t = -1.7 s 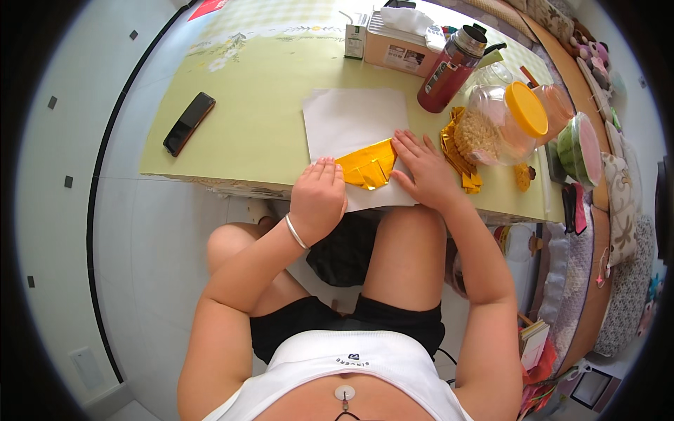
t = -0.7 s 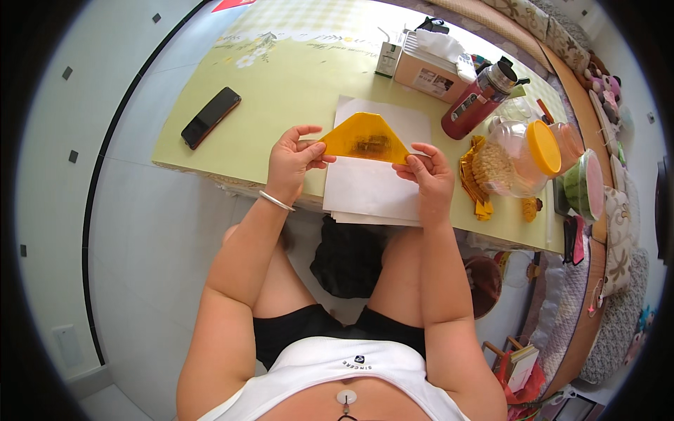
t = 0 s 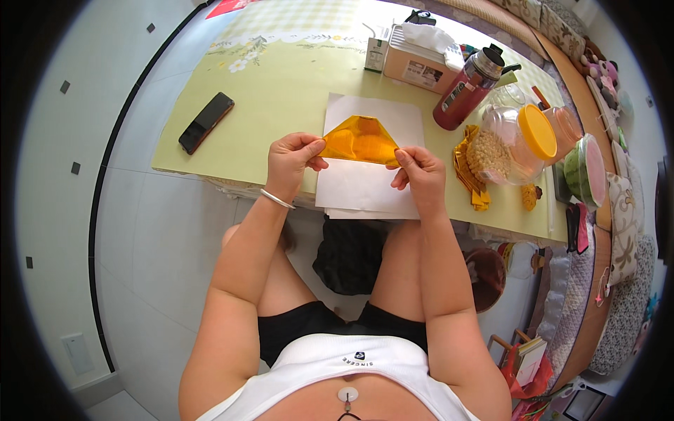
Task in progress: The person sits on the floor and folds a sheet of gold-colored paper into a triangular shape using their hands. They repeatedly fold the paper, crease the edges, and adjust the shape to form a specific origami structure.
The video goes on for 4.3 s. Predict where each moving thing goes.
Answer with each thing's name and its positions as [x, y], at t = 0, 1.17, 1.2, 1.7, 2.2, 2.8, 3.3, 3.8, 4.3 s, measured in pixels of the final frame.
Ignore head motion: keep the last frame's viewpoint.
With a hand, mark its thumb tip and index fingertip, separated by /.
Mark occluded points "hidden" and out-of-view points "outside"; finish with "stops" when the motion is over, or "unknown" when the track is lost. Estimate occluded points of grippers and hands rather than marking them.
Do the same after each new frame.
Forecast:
folded gold foil paper: [360, 142] [352, 161] [352, 161] [350, 157] [348, 155] [349, 155] [346, 157] [343, 162] [339, 162]
left hand: [320, 141]/[322, 140] [313, 142]/[312, 134] [313, 142]/[313, 135] [308, 141]/[305, 135] [304, 134]/[306, 132] [303, 134]/[305, 130] [299, 126]/[304, 127] [302, 130]/[305, 130] [293, 125]/[301, 126]
right hand: [398, 153]/[391, 154] [391, 164]/[392, 141] [390, 165]/[391, 143] [393, 161]/[394, 144] [392, 159]/[390, 153] [391, 158]/[388, 154] [390, 156]/[383, 156] [386, 158]/[379, 159] [383, 161]/[377, 163]

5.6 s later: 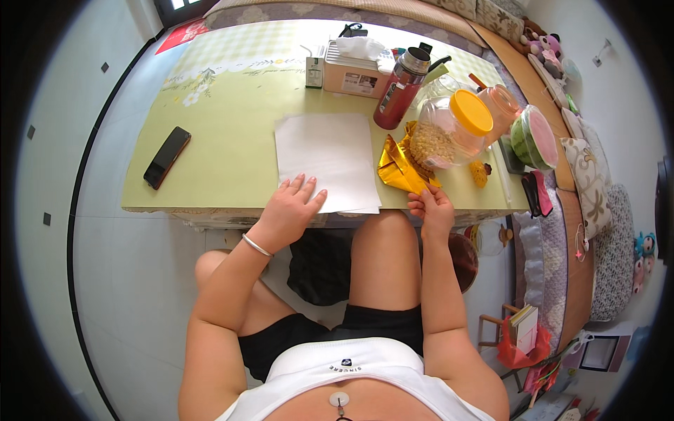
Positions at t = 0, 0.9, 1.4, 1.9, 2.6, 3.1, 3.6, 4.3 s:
folded gold foil paper: [400, 169] [386, 160] [396, 167] [388, 168] [398, 169] [406, 173] [405, 173] [401, 168]
stack of white paper sheets: [326, 161] [304, 159] [298, 161] [299, 153] [299, 153] [299, 153] [299, 153] [308, 145]
clear jar with yellow lid: [450, 131] [450, 131] [450, 131] [436, 130] [469, 144] [480, 153] stops
left hand: [309, 209]/[320, 191] [281, 202]/[289, 189] [293, 214]/[285, 192] [375, 141]/[363, 130] [387, 188]/[381, 137] [392, 162]/[385, 135] [384, 164]/[384, 135] [329, 194]/[307, 151]
right hand: [425, 188]/[421, 183] [375, 195]/[393, 165] [424, 186]/[431, 171] [437, 120]/[465, 87] [470, 135]/[488, 108] [482, 138]/[506, 123] [430, 185]/[436, 186] [410, 175]/[424, 152]

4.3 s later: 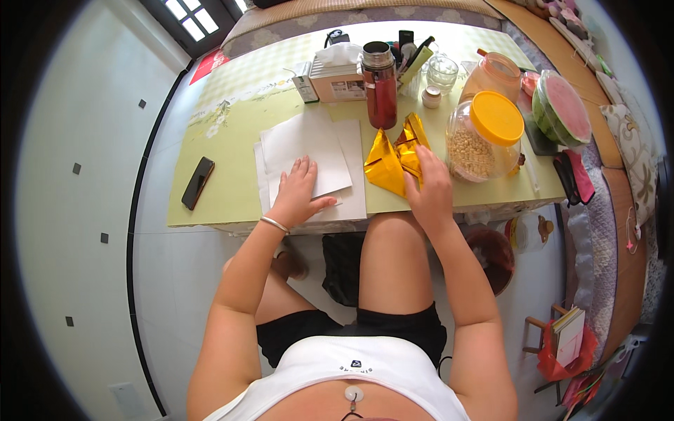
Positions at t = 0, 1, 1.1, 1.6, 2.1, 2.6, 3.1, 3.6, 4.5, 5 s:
folded gold foil paper: hidden hidden hidden [422, 153] [416, 151] [416, 152] [413, 147] [367, 184] [338, 214] [342, 210]
red thermos bottle: [380, 87] [287, 115] [286, 117] [288, 125] stops
left hand: [334, 201]/[312, 163] [329, 206]/[314, 178] [323, 202]/[313, 181] [402, 127]/[394, 118] [406, 121]/[404, 112] [411, 113]/[410, 109] [383, 94]/[382, 90] [335, 129]/[338, 124] [301, 189]/[299, 180] [310, 183]/[310, 180]
right hand: [407, 174]/[418, 147] [286, 146]/[306, 115] [291, 149]/[310, 112] [447, 188]/[447, 182] [426, 189]/[428, 181] [428, 191]/[429, 182] [434, 186]/[450, 161] [405, 216]/[404, 196] [389, 218]/[390, 199] [391, 218]/[392, 210]

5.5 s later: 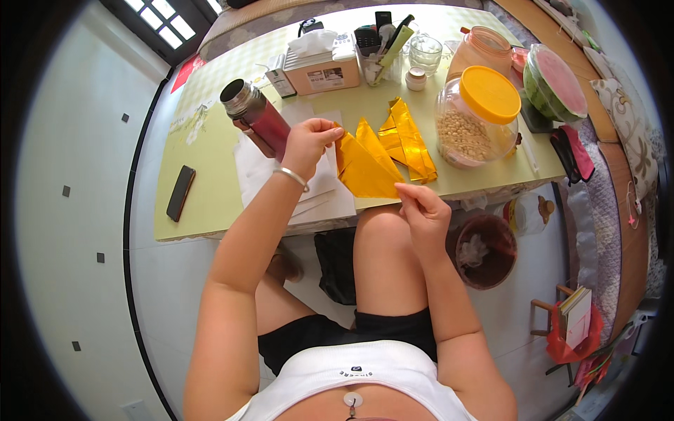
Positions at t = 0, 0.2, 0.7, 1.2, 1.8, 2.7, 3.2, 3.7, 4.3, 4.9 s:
folded gold foil paper: [362, 169] [372, 158] [377, 157] [378, 160] [381, 154] [376, 165] [376, 165] [376, 165] hidden hidden
folded gold foil paper: hidden hidden [408, 142] [408, 142] [408, 142] [400, 136] [399, 119] [380, 134] [364, 150] [371, 159]
left hand: [341, 129]/[338, 128] [354, 120]/[352, 120] [363, 127]/[359, 125] [370, 137]/[363, 132] [385, 172]/[368, 131] [392, 180]/[368, 131] [370, 144]/[365, 112] [374, 110]/[373, 98] [344, 108]/[345, 108] [360, 125]/[359, 127]
right hand: [402, 195]/[401, 183] [402, 185]/[401, 174] [396, 186]/[397, 181] [394, 187]/[395, 183] [372, 212]/[386, 177] [402, 152]/[417, 137] [414, 141]/[415, 142] [399, 160]/[401, 157] [403, 185]/[397, 170] [401, 191]/[396, 180]

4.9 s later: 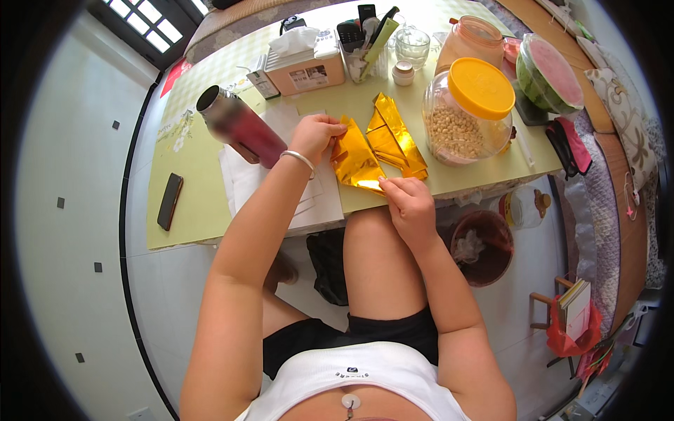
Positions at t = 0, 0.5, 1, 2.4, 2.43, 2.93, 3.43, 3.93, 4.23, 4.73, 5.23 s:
folded gold foil paper: [357, 159] [359, 160] [358, 161] [360, 162] [361, 162] [364, 166] [367, 170] [364, 174] [364, 174] [364, 174] hidden
folded gold foil paper: hidden hidden hidden hidden hidden hidden [395, 137] [389, 133] [388, 132] [386, 131] [372, 141]
left hand: [345, 124]/[344, 126] [350, 130]/[345, 130] [349, 132]/[345, 131] [350, 130]/[343, 130] [350, 130]/[343, 130] [363, 145]/[352, 135] [375, 166]/[354, 127] [377, 166]/[358, 128] [378, 170]/[363, 130] [383, 152]/[364, 118] [347, 128]/[346, 114]
right hand: [389, 192]/[383, 180] [388, 192]/[381, 181] [386, 195]/[380, 183] [385, 197]/[380, 183] [386, 196]/[380, 183] [385, 200]/[381, 182] [403, 198]/[401, 184] [412, 159]/[408, 141] [410, 163]/[408, 145] [408, 158]/[406, 142] [399, 165]/[395, 158]

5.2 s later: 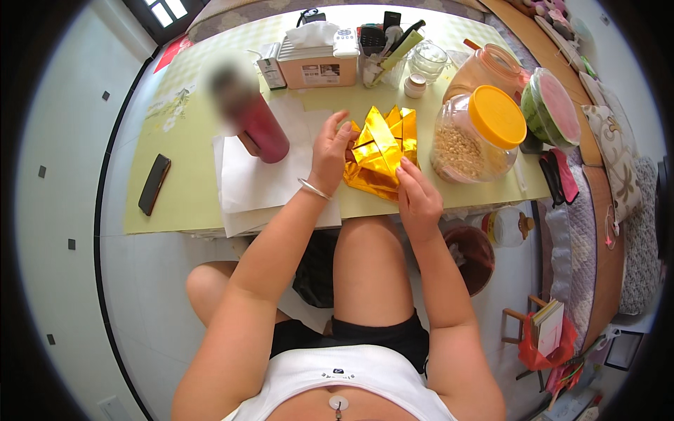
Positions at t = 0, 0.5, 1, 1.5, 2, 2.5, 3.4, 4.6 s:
folded gold foil paper: [377, 148] [361, 156] [362, 157] [364, 159] [347, 177] [360, 163] stops
left hand: [354, 132]/[353, 117] [341, 125]/[348, 121] [346, 126]/[349, 132] [346, 129]/[341, 133] [330, 138]/[328, 145] [342, 127]/[340, 134] [343, 132]/[339, 122] [350, 189]/[367, 149]
right hand: [402, 176]/[400, 169] [387, 197]/[382, 188] [388, 194]/[382, 184] [389, 195]/[382, 184] [381, 213]/[377, 202] [398, 189]/[398, 176] [401, 190]/[399, 179] [373, 205]/[380, 183]

